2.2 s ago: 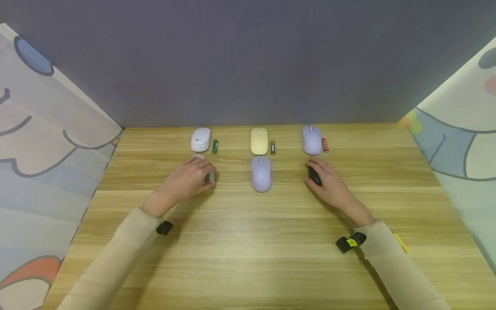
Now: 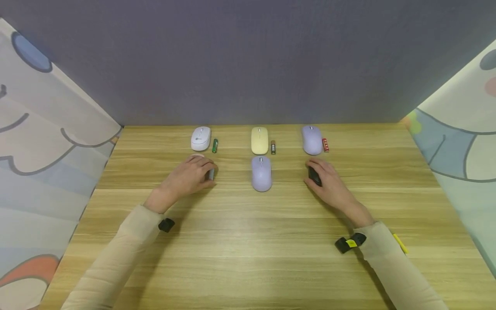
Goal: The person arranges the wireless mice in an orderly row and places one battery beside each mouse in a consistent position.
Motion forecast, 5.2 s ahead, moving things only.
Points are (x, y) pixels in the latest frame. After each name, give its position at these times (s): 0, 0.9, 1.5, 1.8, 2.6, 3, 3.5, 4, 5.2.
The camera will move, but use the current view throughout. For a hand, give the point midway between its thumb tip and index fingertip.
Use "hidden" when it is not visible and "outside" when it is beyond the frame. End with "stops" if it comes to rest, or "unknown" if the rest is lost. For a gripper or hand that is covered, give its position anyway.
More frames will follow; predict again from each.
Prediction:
yellow battery: (400, 244) (400, 244) (400, 244) (400, 244) (400, 244) (400, 244) (400, 243) (395, 234) (385, 221)
left hand: (212, 178) (200, 166) stops
right hand: (308, 172) (309, 173) (327, 179) (342, 183) (389, 217) (399, 237) (399, 238) (396, 230) (386, 214)

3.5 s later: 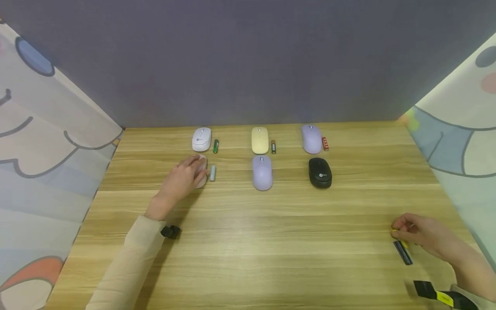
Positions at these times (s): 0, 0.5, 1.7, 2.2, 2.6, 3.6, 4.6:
yellow battery: (401, 239) (396, 230) (385, 217) (366, 190) (331, 177) (285, 176) hidden
right hand: (400, 234) (396, 226) (386, 211) (365, 185) (334, 171) (284, 170) unknown

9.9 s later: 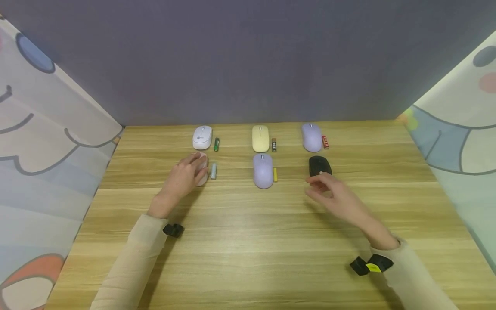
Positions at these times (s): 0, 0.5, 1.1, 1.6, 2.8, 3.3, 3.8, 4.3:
black and blue battery: (395, 249) (395, 249) (395, 249) (395, 250) (369, 211) (354, 183) (342, 174) (337, 173)
right hand: (310, 189) (355, 201) (387, 231) (395, 246) (370, 211) (356, 181) (344, 171) (340, 170)

